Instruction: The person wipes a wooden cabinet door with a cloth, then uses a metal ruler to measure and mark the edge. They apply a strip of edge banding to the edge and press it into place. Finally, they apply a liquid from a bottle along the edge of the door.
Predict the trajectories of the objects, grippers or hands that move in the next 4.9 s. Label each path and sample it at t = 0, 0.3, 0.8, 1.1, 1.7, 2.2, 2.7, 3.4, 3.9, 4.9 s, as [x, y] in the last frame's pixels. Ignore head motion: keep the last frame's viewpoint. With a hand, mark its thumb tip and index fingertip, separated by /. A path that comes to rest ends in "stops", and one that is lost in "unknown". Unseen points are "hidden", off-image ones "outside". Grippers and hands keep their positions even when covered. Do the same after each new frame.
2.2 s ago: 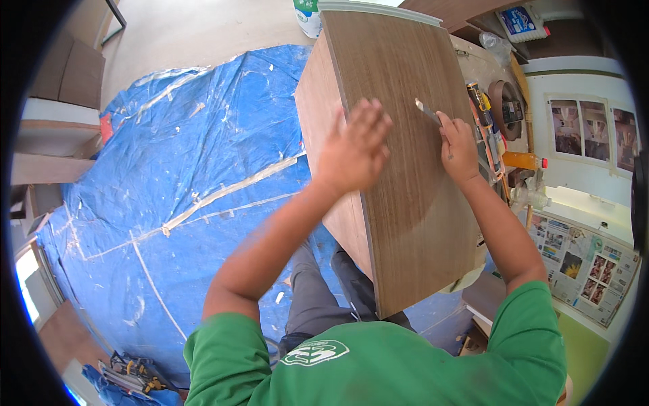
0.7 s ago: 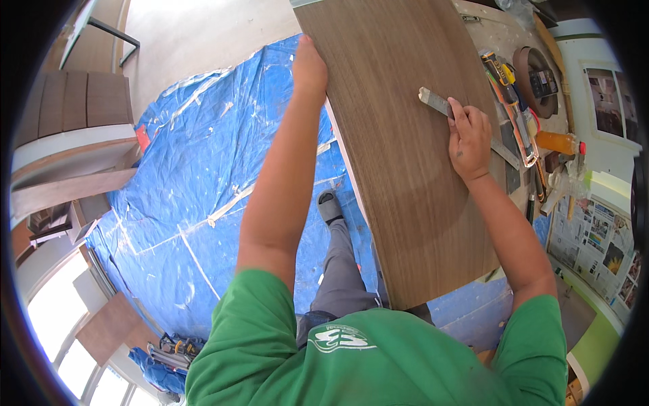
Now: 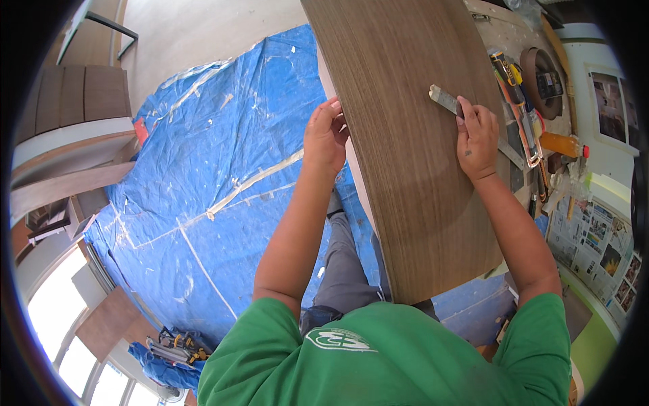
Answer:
flat metal ruler-like file: [478, 126] [479, 127] [478, 127] [476, 126] [501, 213] [478, 252] [465, 271] [460, 274] [444, 279] [478, 271]
left hand: [334, 104]/[342, 97] [334, 100]/[339, 100] [319, 67]/[331, 83] [326, 181]/[319, 156] [292, 268]/[274, 243] outside [559, 384]/[522, 381] [304, 306]/[297, 298] [286, 296]/[279, 290] [291, 312]/[288, 306]
right hand: [461, 119]/[460, 97] [460, 120]/[458, 97] [459, 120]/[457, 98] [452, 118]/[454, 100] [493, 216]/[500, 194] [484, 273]/[484, 266] [470, 268]/[466, 267] [455, 278]/[454, 275] [443, 292]/[442, 293] [470, 290]/[469, 286]

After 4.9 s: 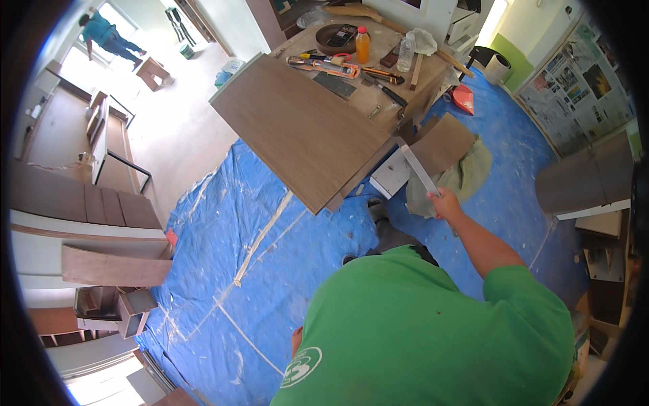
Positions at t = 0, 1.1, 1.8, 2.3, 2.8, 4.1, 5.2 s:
flat metal ruler-like file: [425, 179] [342, 87] [352, 86] stops
wooden stick with white laminate face: [416, 71] [416, 71] [416, 71] [413, 76] [426, 69] [451, 70] [425, 29]
left hand: [304, 323]/[304, 322] [325, 294]/[320, 297] [314, 276]/[310, 280] [320, 268]/[317, 272] [321, 268]/[318, 272] [319, 266]/[318, 270] [311, 260]/[315, 270]
right hand: [427, 196]/[430, 196] [347, 102]/[350, 97] [418, 79]/[423, 78] [410, 75]/[414, 79] [422, 66]/[428, 71] [453, 76]/[453, 76] [440, 53]/[432, 47]

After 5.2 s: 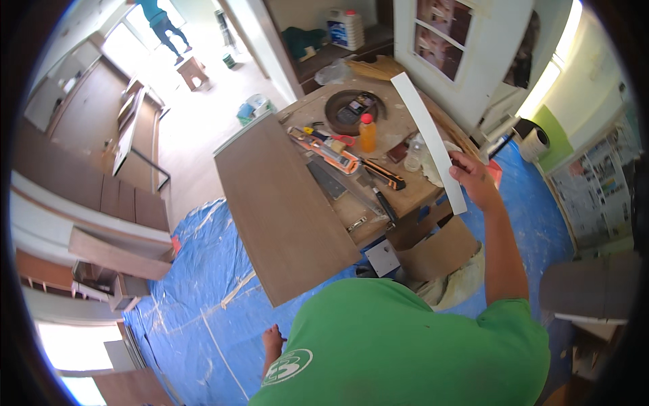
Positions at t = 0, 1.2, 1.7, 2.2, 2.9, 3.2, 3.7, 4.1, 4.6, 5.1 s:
wooden stick with white laminate face: [434, 139] [203, 283] [251, 248] [249, 229] [239, 208] [229, 186] [234, 205] [241, 202] [237, 201] [237, 208]
left hand: [276, 323]/[279, 332] [184, 269]/[196, 267] [251, 248]/[256, 252] [251, 225]/[254, 232] [242, 204]/[241, 209] [232, 182]/[234, 187] [233, 184]/[242, 192] [240, 194]/[251, 198] [234, 185]/[244, 189] [236, 190]/[245, 196]
right hand: [449, 169]/[444, 154] [254, 210]/[257, 198] [257, 185]/[262, 167] [255, 189]/[258, 170] [256, 192]/[256, 172] unknown

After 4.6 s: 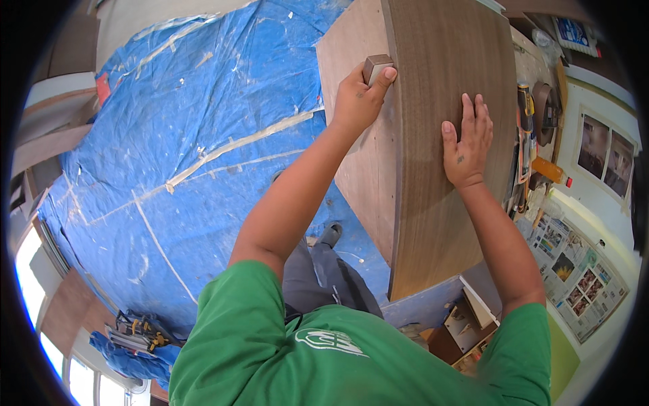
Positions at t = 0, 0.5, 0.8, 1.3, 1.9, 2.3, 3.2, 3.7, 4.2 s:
wooden stick with white laminate face: [369, 96] [367, 113] [368, 67] [367, 121] [374, 59] [373, 57] [372, 89] [373, 114] [376, 47]
left hand: [395, 70]/[384, 75] [399, 87]/[390, 97] [394, 56]/[384, 74] [396, 78]/[388, 90] [396, 48]/[378, 66] [395, 47]/[378, 68] [399, 58]/[392, 76] [400, 68]/[395, 86] [394, 36]/[383, 57]

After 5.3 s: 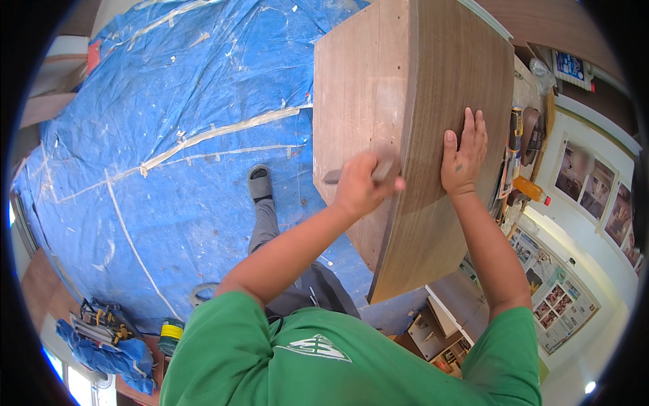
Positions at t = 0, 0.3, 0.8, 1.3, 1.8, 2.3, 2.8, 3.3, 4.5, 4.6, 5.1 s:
wooden stick with white laminate face: [360, 174] [345, 206] [352, 166] [366, 128] [373, 91] [358, 58] [352, 41] [379, 80] [383, 124] [377, 134] [370, 171]
left hand: [402, 183]/[379, 167] [365, 225]/[362, 201] [378, 175]/[407, 123] [386, 137]/[376, 119] [389, 33]/[384, 53] outside/[376, 15] outside [395, 27]/[385, 49] [393, 107]/[373, 122] [391, 102]/[376, 117] [398, 119]/[375, 114]

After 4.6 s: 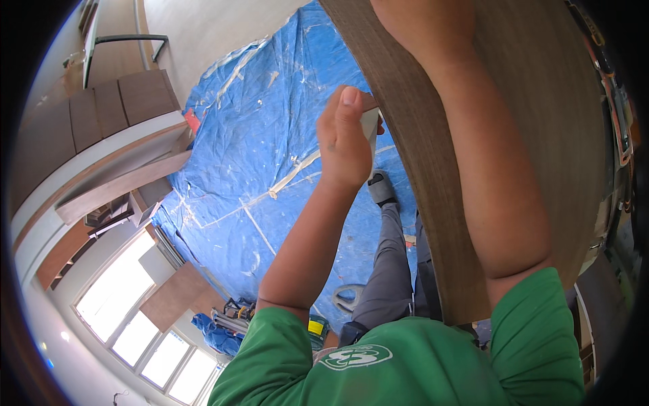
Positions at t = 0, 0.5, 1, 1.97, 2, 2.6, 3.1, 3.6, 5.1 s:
wooden stick with white laminate face: [368, 130] [366, 178] [355, 179] [354, 176] [355, 178] [361, 171] [353, 111] stops
left hand: [351, 89]/[368, 108] [367, 103]/[364, 105] [361, 72]/[359, 87] [363, 68]/[358, 82] [367, 71]/[361, 84] [387, 120]/[371, 111] [367, 39]/[355, 46] [365, 49]/[358, 46] [369, 66]/[365, 57]

